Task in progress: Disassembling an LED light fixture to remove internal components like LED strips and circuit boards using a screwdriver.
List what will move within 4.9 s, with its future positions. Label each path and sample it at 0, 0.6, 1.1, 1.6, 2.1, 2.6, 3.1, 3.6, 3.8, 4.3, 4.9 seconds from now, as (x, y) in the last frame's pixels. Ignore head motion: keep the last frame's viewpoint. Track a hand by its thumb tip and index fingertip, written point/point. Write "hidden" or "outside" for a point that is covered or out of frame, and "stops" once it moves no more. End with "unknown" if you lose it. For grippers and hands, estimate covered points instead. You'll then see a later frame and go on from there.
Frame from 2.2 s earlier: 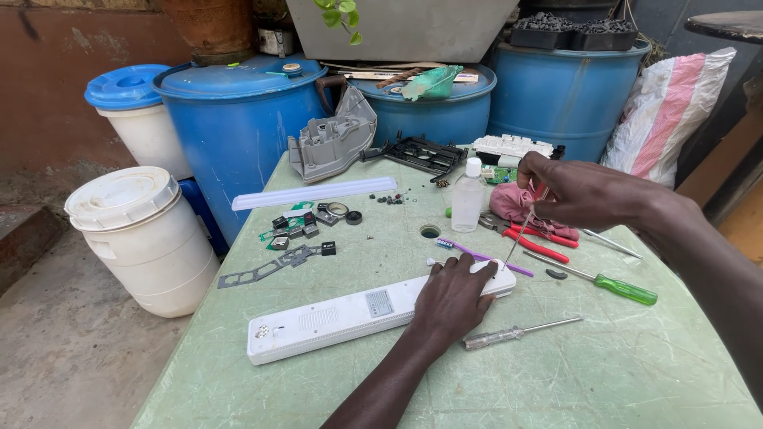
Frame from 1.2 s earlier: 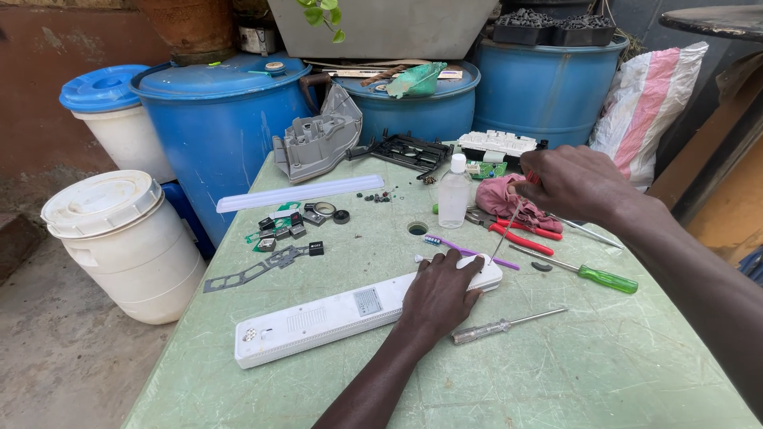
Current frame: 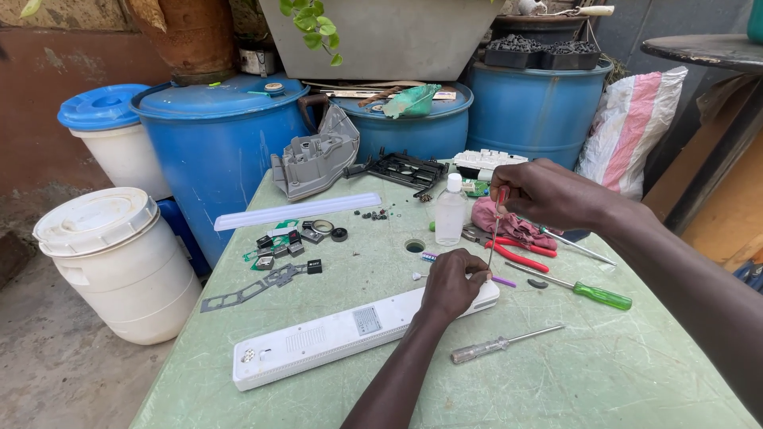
right hand: (507, 200)/(495, 185) (494, 189)/(513, 194) (495, 191)/(515, 201) (497, 191)/(522, 203) (509, 198)/(511, 202) (496, 196)/(509, 204) (502, 212)/(493, 206) (516, 214)/(496, 197) (511, 213)/(491, 199) (513, 212)/(496, 196) (508, 211)/(492, 191)

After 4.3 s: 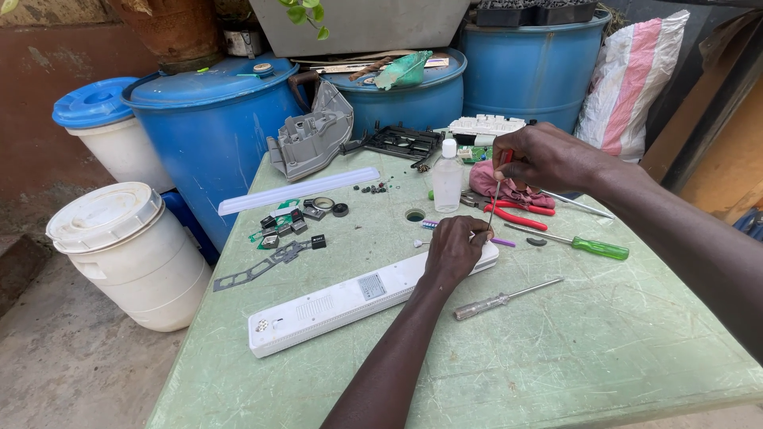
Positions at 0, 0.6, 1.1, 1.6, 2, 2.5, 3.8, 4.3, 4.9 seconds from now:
red-handled screwdriver: (497, 192) (494, 191) (489, 183) (465, 201) (466, 202) (463, 203) (468, 203) (465, 199) (461, 201)
left hand: (487, 232)/(492, 227) (485, 234)/(492, 226) (431, 250)/(434, 233) (460, 252)/(463, 243) (461, 253)/(465, 244) (462, 252)/(464, 246) (454, 257)/(463, 250) stops
right hand: (505, 167)/(487, 153) (500, 166)/(484, 148) (506, 158)/(501, 160) (473, 178)/(470, 186) (469, 180)/(473, 188) (467, 184)/(459, 191) (466, 168)/(481, 169) (459, 170)/(474, 175) (475, 182)/(451, 154)

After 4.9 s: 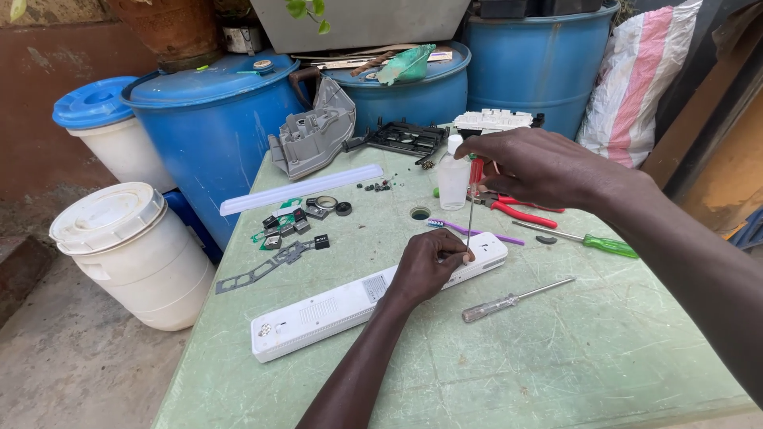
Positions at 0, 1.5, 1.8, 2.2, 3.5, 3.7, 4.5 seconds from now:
red-handled screwdriver: (472, 203) (480, 206) (473, 203) (473, 206) (472, 210) (474, 208) (496, 184)
left hand: (466, 257)/(473, 251) (466, 258)/(475, 251) (464, 257)/(474, 250) (466, 257)/(475, 251) (466, 258)/(475, 253) (466, 258)/(475, 253) (444, 228)/(450, 212)
right hand: (488, 183)/(461, 153) (486, 168)/(476, 164) (472, 176)/(457, 169) (475, 181)/(450, 165) (472, 183)/(452, 178) (471, 183)/(454, 180) (520, 144)/(507, 156)

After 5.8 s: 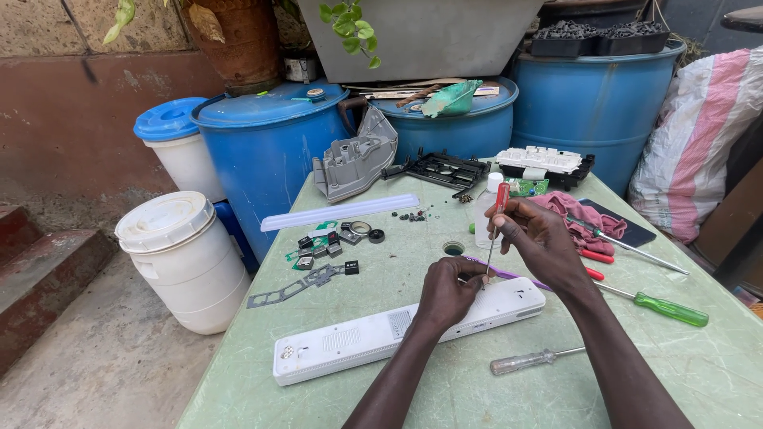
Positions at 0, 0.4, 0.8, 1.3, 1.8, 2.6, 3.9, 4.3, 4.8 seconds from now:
left hand: (484, 277)/(494, 267) (494, 259)/(501, 254) (495, 269)/(492, 260) (494, 272)/(492, 265) (492, 271)/(497, 268) stops
right hand: (493, 218)/(487, 217) (480, 235)/(484, 216) (476, 251)/(484, 254) (482, 251)/(487, 257) (505, 214)/(497, 203) (508, 197)/(507, 195) (486, 192)/(516, 207) (502, 194)/(492, 189) (501, 193)/(489, 192)

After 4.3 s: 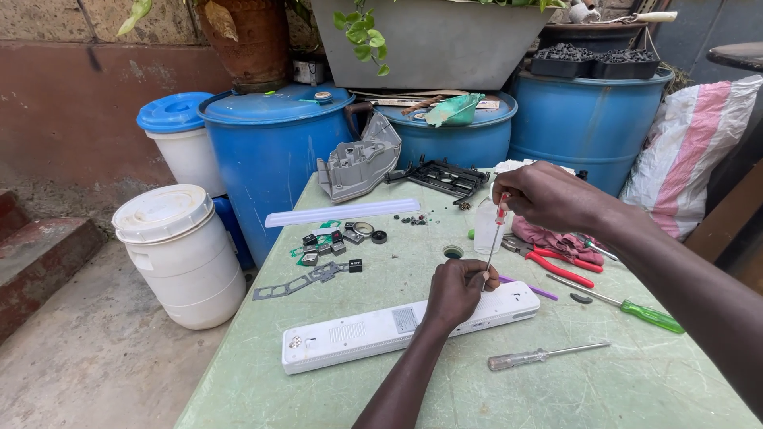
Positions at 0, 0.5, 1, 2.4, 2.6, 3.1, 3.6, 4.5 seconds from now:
right hand: (504, 201)/(495, 196) (504, 200)/(492, 198) (498, 198)/(509, 209) (503, 200)/(507, 207) (504, 202)/(511, 212) (494, 201)/(520, 223) (510, 209)/(495, 200) (493, 203)/(496, 209)

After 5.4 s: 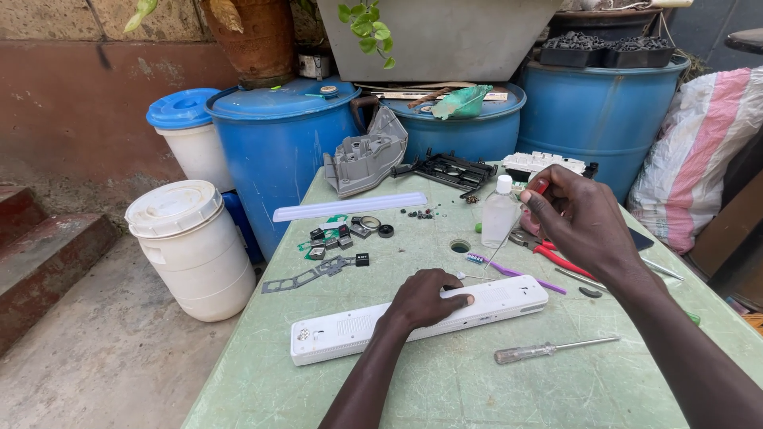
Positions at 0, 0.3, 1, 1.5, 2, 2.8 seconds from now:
red-handled screwdriver: (514, 224) (483, 236) (441, 241) (440, 241) (431, 236) (437, 246)
left hand: (470, 298)/(464, 295) (430, 286)/(441, 284) (435, 290)/(442, 282) (440, 284)/(445, 274) (437, 276)/(444, 271) (441, 281)/(448, 278)
right hand: (522, 196)/(528, 207) (487, 207)/(489, 215) (447, 211)/(442, 211) (444, 218)/(442, 213) (434, 214)/(422, 191) (432, 204)/(452, 214)

